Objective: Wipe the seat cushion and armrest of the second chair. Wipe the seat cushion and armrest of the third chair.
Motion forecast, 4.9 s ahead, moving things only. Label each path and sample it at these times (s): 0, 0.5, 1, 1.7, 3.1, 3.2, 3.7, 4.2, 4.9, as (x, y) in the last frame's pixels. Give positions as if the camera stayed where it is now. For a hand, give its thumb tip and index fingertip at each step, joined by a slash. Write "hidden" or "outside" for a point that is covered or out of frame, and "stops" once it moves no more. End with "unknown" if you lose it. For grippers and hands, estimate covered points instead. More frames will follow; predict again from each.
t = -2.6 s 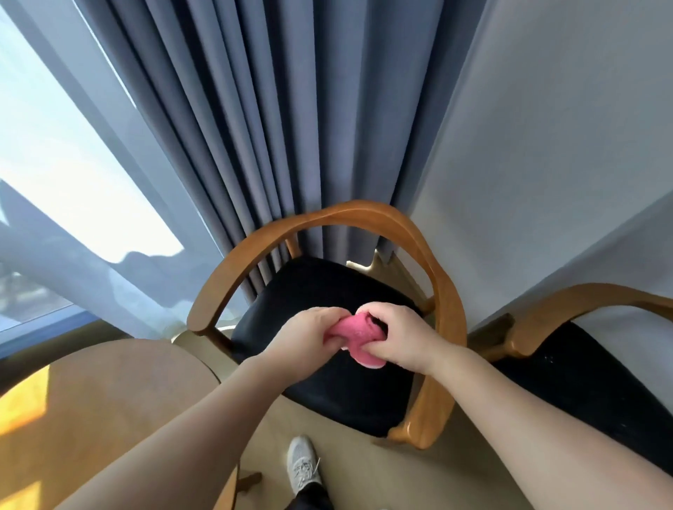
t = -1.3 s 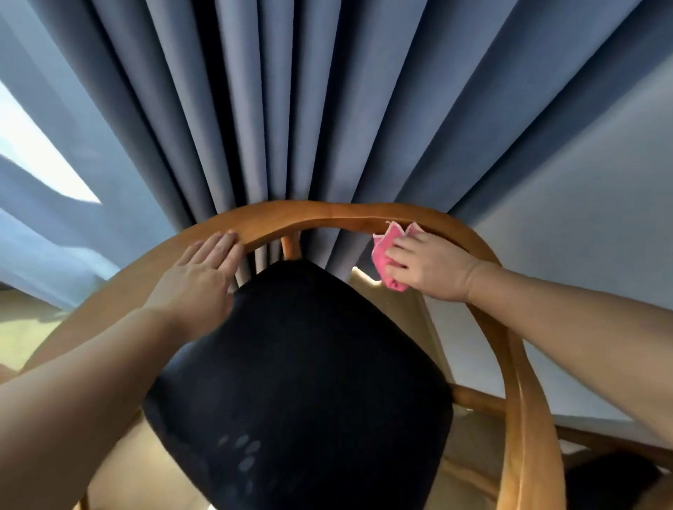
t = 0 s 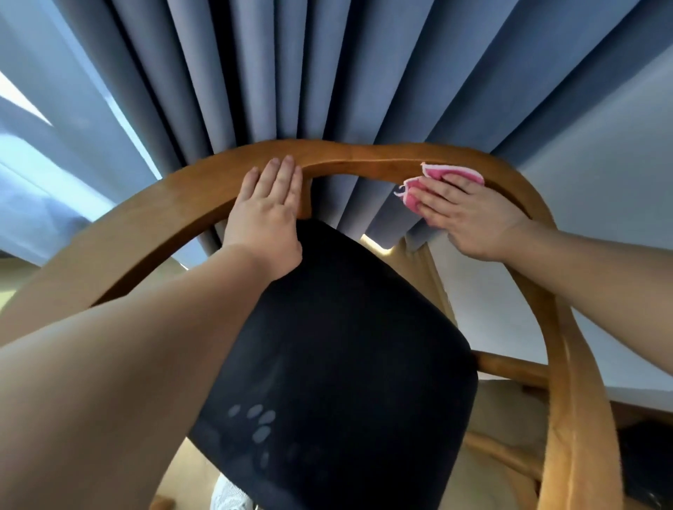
pink cleaning cloth: (436, 186) (531, 272) (543, 275) (445, 180) hidden hidden hidden hidden hidden
left hand: (296, 234)/(295, 162) (295, 238)/(297, 164) (296, 235)/(297, 162) (299, 245)/(304, 178) unknown
right hand: (441, 227)/(411, 199) (530, 302)/(498, 269) (535, 301)/(502, 264) (459, 210)/(414, 176) unknown

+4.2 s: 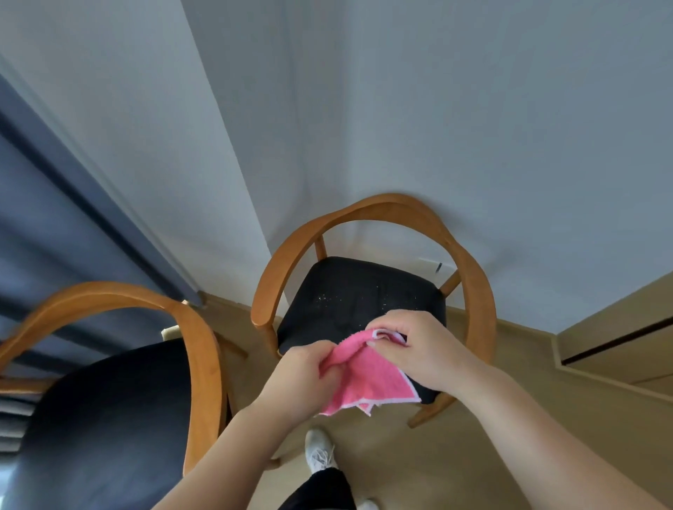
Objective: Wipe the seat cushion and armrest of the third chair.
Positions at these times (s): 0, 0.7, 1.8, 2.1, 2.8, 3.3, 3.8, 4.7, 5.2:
pink cleaning cloth: (365, 373) (335, 294) (313, 320) (313, 319) (300, 331) (304, 321) (339, 261) (308, 292) (322, 270)
left hand: (339, 358)/(341, 373) (312, 280)/(325, 266) (271, 286)/(269, 273) (270, 285)/(269, 273) (272, 286)/(273, 274) stops
right hand: (370, 338)/(358, 339) (340, 290)/(337, 284) (318, 332)/(302, 319) (304, 335)/(300, 313) (294, 349)/(284, 335) (303, 333)/(288, 321) (331, 266)/(332, 254) (298, 301)/(292, 291) (312, 275)/(311, 267)

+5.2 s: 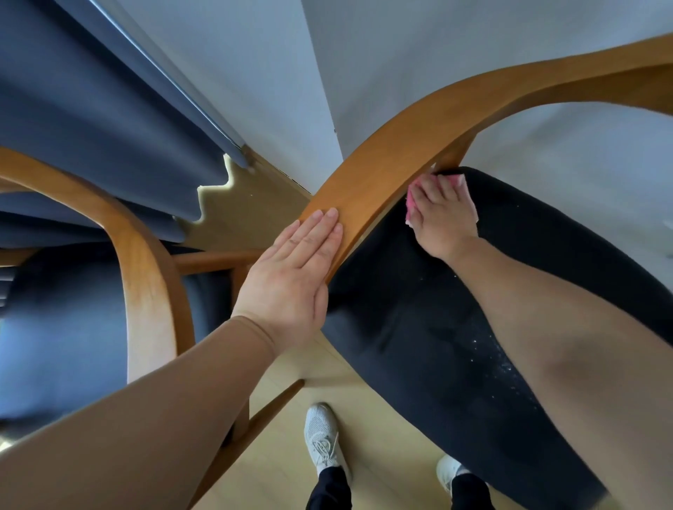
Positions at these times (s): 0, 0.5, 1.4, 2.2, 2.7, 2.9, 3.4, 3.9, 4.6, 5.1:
pink cleaning cloth: (439, 200) (398, 349) (501, 221) (437, 336) (417, 370) (423, 363) (511, 258) (537, 261) (450, 403) (553, 298)
left hand: (322, 268)/(338, 225) (357, 294)/(376, 276) (367, 272)/(338, 280) (368, 279)/(337, 284) (377, 279)/(337, 278) (377, 277)/(336, 277) (375, 279)/(337, 277) (375, 278)/(338, 278) (378, 280)/(337, 276) (367, 278)/(334, 278)
right hand: (413, 206)/(417, 181) (372, 368)/(376, 328) (475, 225)/(494, 192) (409, 337)/(429, 306) (388, 373)/(406, 343) (396, 365)/(410, 337) (484, 259)/(513, 232) (512, 265)/(537, 232) (429, 403)/(443, 376) (536, 284)/(565, 266)

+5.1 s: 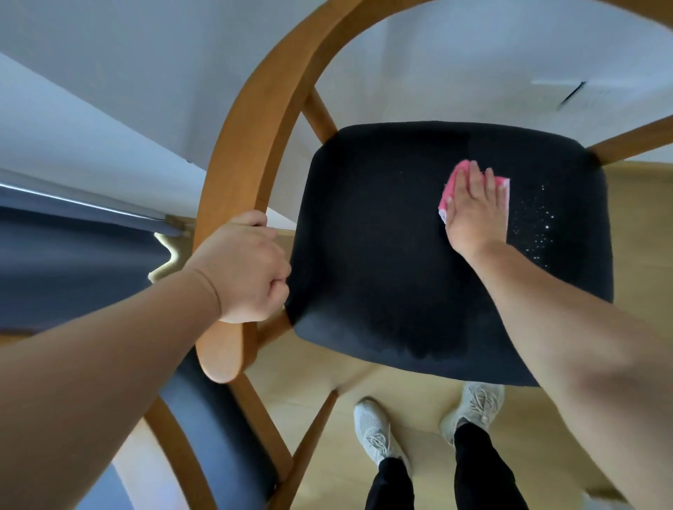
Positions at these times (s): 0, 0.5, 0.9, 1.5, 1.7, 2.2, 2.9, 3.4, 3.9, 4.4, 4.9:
pink cleaning cloth: (473, 197) (480, 145) (472, 292) (476, 340) (489, 353) (517, 249) (526, 154) (547, 303) (548, 337) (577, 174) (583, 199)
left hand: (283, 270)/(254, 287) (283, 270)/(258, 287) (291, 268)/(258, 286) (388, 333)/(416, 293) (392, 327)/(425, 287) (386, 325)/(421, 283) (391, 326)/(421, 284) (390, 327)/(420, 284) (423, 331)/(453, 293) stops
right hand: (452, 194)/(468, 165) (461, 148)/(475, 119) (450, 300)/(461, 268) (455, 349)/(459, 318) (469, 362)/(470, 331) (495, 251)/(507, 221) (506, 153)/(519, 124) (529, 305)/(546, 275) (529, 338)/(544, 312) (565, 169)/(592, 146) (577, 196)/(604, 175)

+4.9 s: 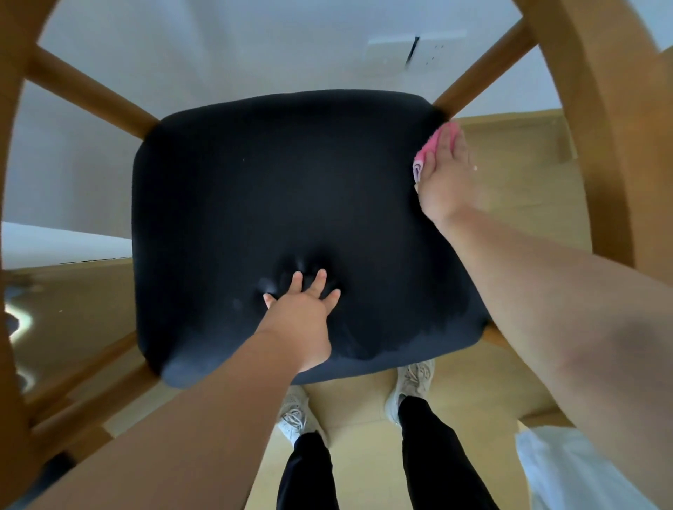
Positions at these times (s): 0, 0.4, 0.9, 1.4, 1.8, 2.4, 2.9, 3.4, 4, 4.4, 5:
pink cleaning cloth: (440, 155) (463, 273) (373, 337) (307, 350) (243, 303) (272, 360) hidden hidden hidden outside outside
left hand: (308, 334)/(337, 285) (305, 335)/(338, 285) (218, 422)/(233, 363) (173, 446)/(189, 386) (154, 448)/(169, 386) outside/(112, 426) unknown
right hand: (432, 152)/(451, 126) (456, 271)/(480, 248) (353, 340)/(374, 306) (297, 357)/(290, 334) (230, 317)/(208, 282) (240, 287)/(256, 370) unknown

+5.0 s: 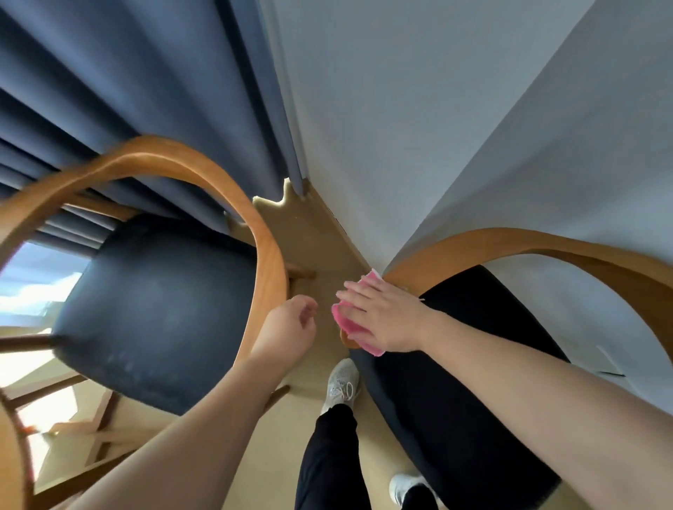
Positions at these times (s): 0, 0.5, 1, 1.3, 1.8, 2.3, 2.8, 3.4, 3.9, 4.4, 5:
pink cleaning cloth: (361, 313) (381, 302) (429, 268) (457, 254) (531, 251) (550, 251) (608, 265) (672, 297) outside outside outside
left hand: (308, 314)/(317, 303) (328, 317)/(337, 305) (369, 289)/(377, 280) (398, 284)/(410, 272) (459, 280)/(476, 253) (471, 279)/(498, 238) (469, 282)/(498, 240) (469, 282)/(499, 239) (577, 302)/(614, 272) (638, 327)/outside (654, 352)/outside
right hand: (348, 332)/(340, 305) (363, 308)/(365, 294) (414, 267)/(415, 254) (449, 250)/(449, 237) (529, 238)/(535, 237) (543, 252)/(552, 235) (604, 261)/(616, 253) (658, 295)/outside outside outside outside

